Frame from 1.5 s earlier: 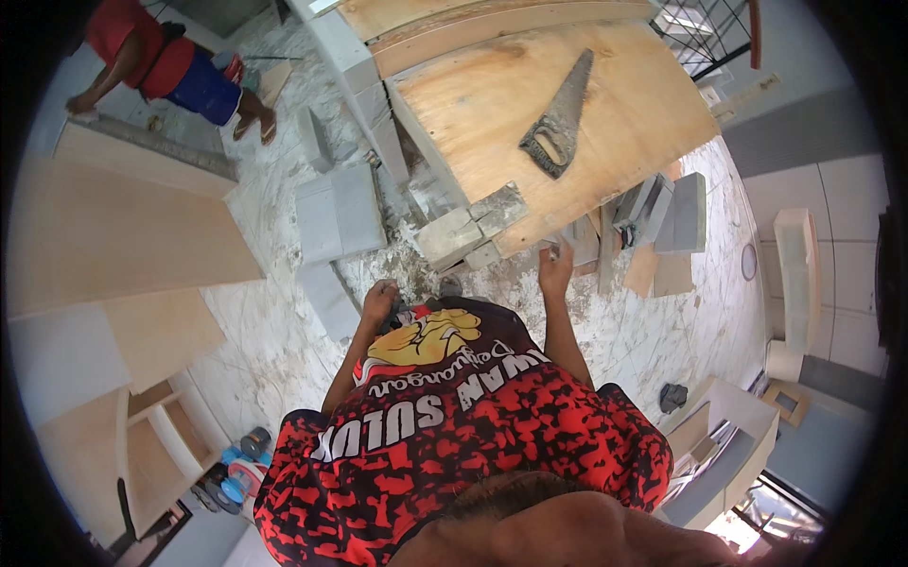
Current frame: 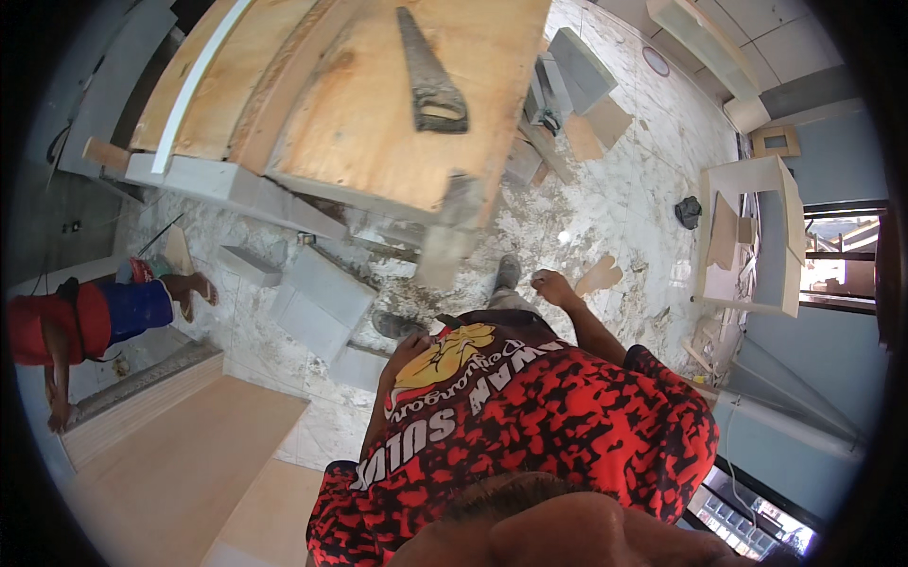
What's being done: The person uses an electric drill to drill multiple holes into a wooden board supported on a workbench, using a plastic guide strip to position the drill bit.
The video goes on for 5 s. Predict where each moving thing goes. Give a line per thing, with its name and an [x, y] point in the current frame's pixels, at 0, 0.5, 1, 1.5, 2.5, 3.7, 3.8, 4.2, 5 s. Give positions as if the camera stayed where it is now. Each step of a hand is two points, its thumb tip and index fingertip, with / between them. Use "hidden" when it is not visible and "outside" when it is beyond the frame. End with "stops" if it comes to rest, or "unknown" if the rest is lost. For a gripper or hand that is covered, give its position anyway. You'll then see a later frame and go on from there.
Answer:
orange electric drill: outside outside outside outside outside outside outside [423, 18] [426, 8]
left hand: [429, 339]/[426, 335] [524, 208]/[510, 197] [454, 129]/[419, 129] [460, 141]/[429, 143] [461, 145]/[431, 152] [467, 106]/[431, 116] [462, 71]/[440, 79] [391, 47]/[383, 42] [416, 6]/[390, 19]
right hand: [531, 282]/[532, 281] [589, 208]/[581, 204] [572, 97]/[566, 96] outside outside outside outside [468, 11]/[435, 12] [481, 19]/[448, 20]

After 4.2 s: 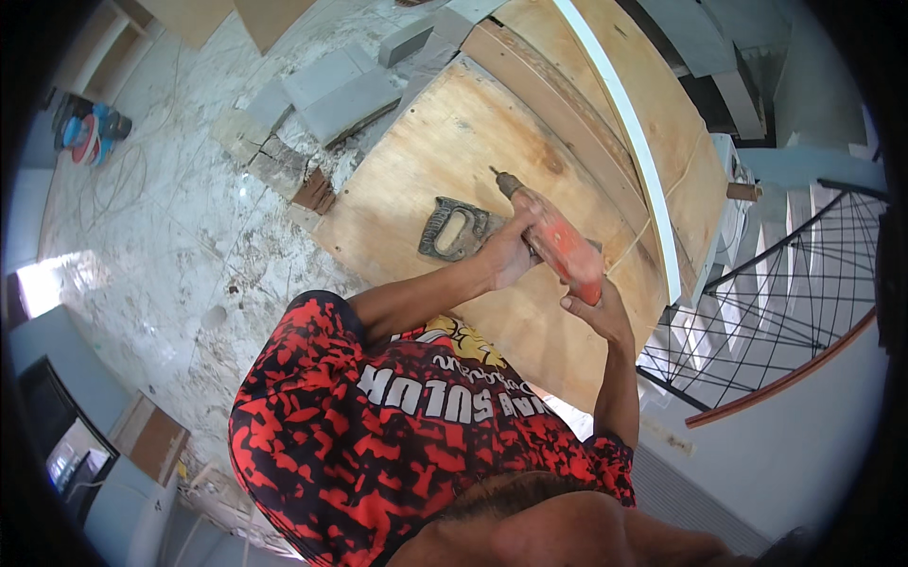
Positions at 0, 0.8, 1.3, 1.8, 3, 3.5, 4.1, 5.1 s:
orange electric drill: [556, 241] [565, 239] [579, 172] [565, 63] [554, 49] [543, 33] [544, 34] [563, 55]
left hand: [534, 202]/[549, 206] [574, 238]/[572, 215] [552, 144]/[573, 158] [522, 56]/[548, 62] [515, 46]/[538, 49] [497, 34]/[530, 30] [500, 37]/[532, 33] [528, 51]/[555, 57]
right hand: [562, 307]/[572, 274] [553, 323]/[562, 289] [597, 230]/[611, 205] [589, 81]/[598, 60] [580, 68]/[585, 42] [558, 40]/[557, 23] [560, 41]/[557, 24] [587, 71]/[586, 59]

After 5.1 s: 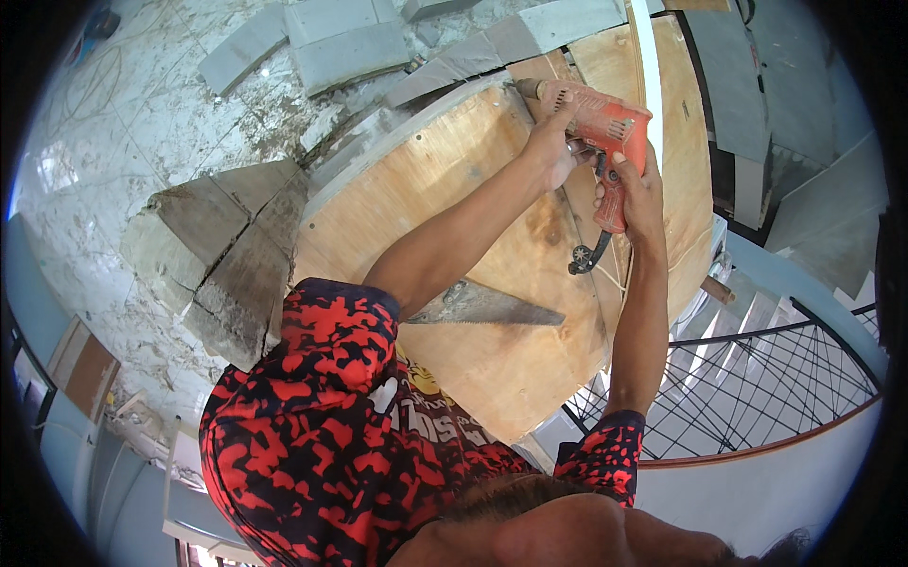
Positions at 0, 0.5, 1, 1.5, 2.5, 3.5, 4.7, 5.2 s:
orange electric drill: [599, 120] [590, 91] [600, 100] [552, 176] [513, 160] [576, 227] [608, 287] [615, 252]
left hand: [563, 95]/[586, 108] [543, 70]/[578, 78] [559, 74]/[589, 85] [510, 156]/[543, 153] [447, 146]/[499, 131] [423, 144]/[408, 118] [554, 172]/[556, 156] [487, 232]/[500, 218]
right hand: [617, 152]/[619, 132] [605, 120]/[613, 91] [619, 128]/[626, 100] [574, 224]/[594, 176] [527, 205]/[542, 139] [591, 271]/[609, 231] [605, 314]/[624, 295] [616, 277]/[632, 259]

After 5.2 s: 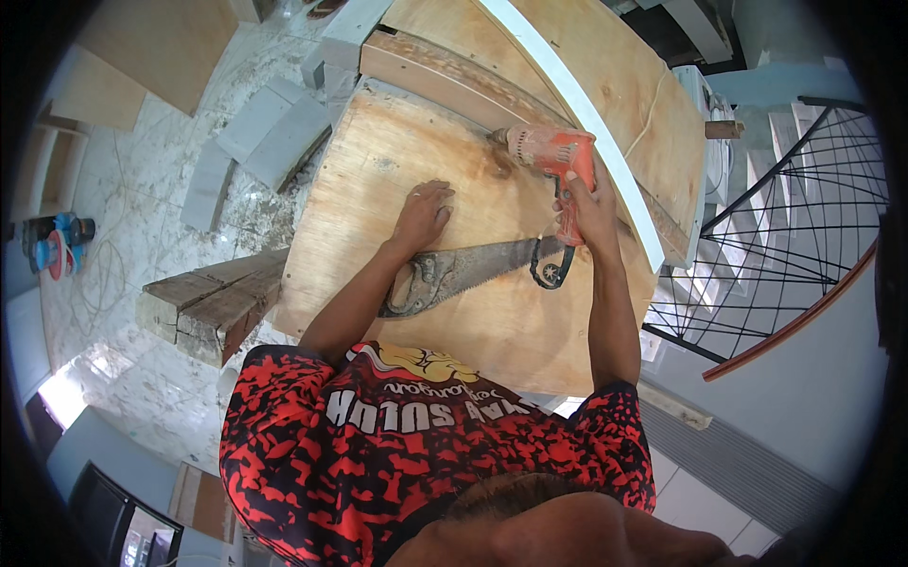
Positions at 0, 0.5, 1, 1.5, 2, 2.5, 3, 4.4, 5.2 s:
orange electric drill: [556, 152] [557, 151] [545, 131] [542, 121] [539, 114] [553, 107] [602, 179] [638, 231] [647, 227]
left hand: [448, 211]/[450, 192] [448, 212]/[451, 195] [538, 68]/[539, 56] [558, 69]/[551, 81] [547, 58]/[547, 71] [524, 44]/[533, 53] [489, 154]/[489, 141] [522, 200]/[530, 181] [570, 146]/[581, 132]
right hand: [570, 173]/[582, 147] [572, 172]/[584, 147] [550, 145]/[564, 114] [555, 134]/[554, 82] [557, 122]/[549, 74] [564, 120]/[548, 94] [618, 206]/[632, 171] [640, 256]/[653, 223] [652, 250]/[668, 222]

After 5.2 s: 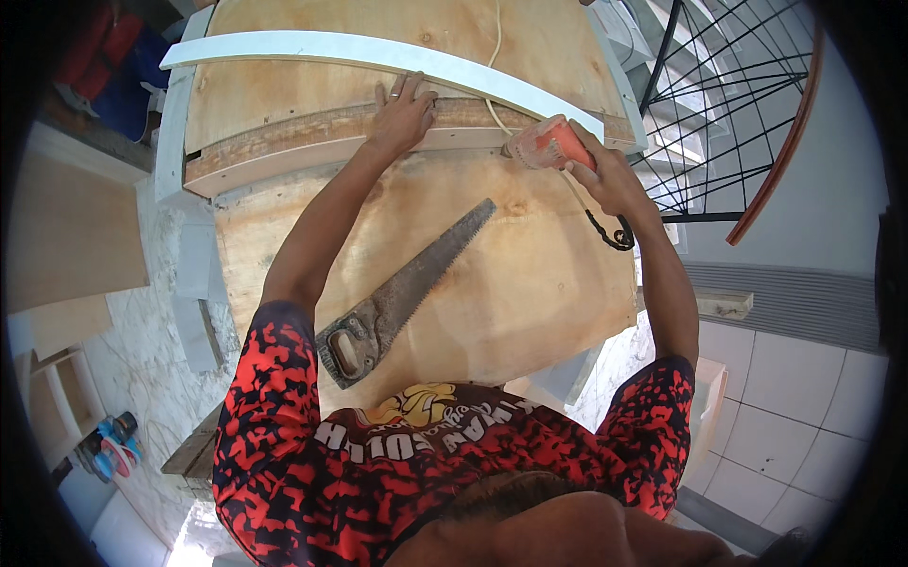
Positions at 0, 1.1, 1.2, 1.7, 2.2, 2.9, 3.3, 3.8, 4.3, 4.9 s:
left hand: [432, 112]/[433, 90] [464, 136]/[477, 126] [462, 135]/[475, 124] [461, 136]/[475, 119] [459, 136]/[472, 124] [460, 135]/[469, 126] stops
right hand: [572, 166]/[575, 123] [581, 159]/[590, 129] [575, 154]/[585, 123] [569, 150]/[580, 119] [570, 151]/[583, 121] [571, 154]/[583, 123] [548, 148]/[561, 113] [558, 158]/[556, 111] [559, 155]/[560, 117] [573, 169]/[584, 132]

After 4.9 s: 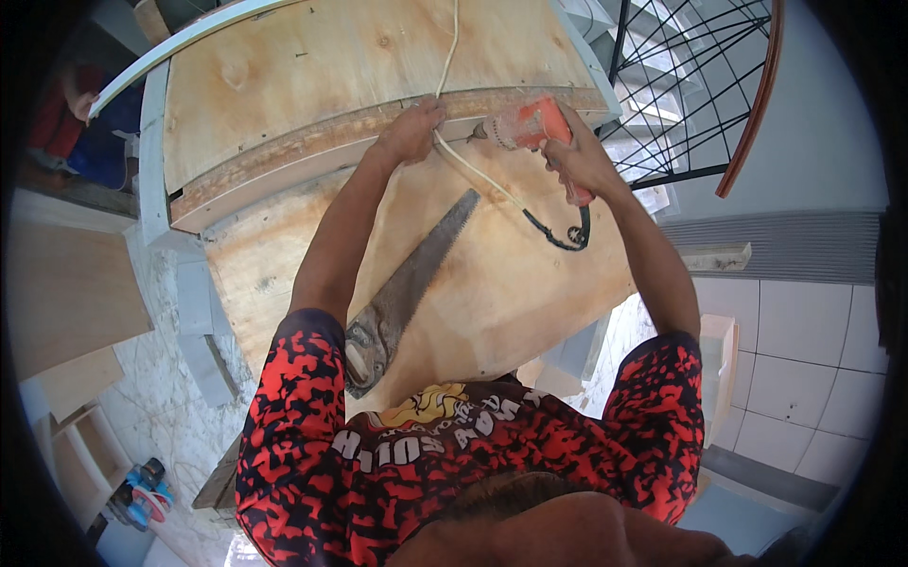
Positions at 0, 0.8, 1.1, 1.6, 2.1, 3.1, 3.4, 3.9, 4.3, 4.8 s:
orange electric drill: [532, 126] [606, 202] [614, 216] [628, 205] [627, 199] [621, 149] [620, 150] [618, 148] [619, 150] [622, 131]
left hand: [426, 130]/[437, 122] [470, 149]/[471, 136] [454, 155]/[457, 146] [443, 153]/[447, 143] [447, 153]/[443, 151] stops
right hand: [548, 145]/[554, 107] [616, 242]/[626, 223] [620, 253]/[629, 240] [628, 231]/[636, 222] [625, 215]/[636, 208] [625, 156]/[631, 148] [623, 159]/[629, 149] [621, 157]/[631, 146] [624, 160]/[632, 148] [628, 137]/[631, 124]

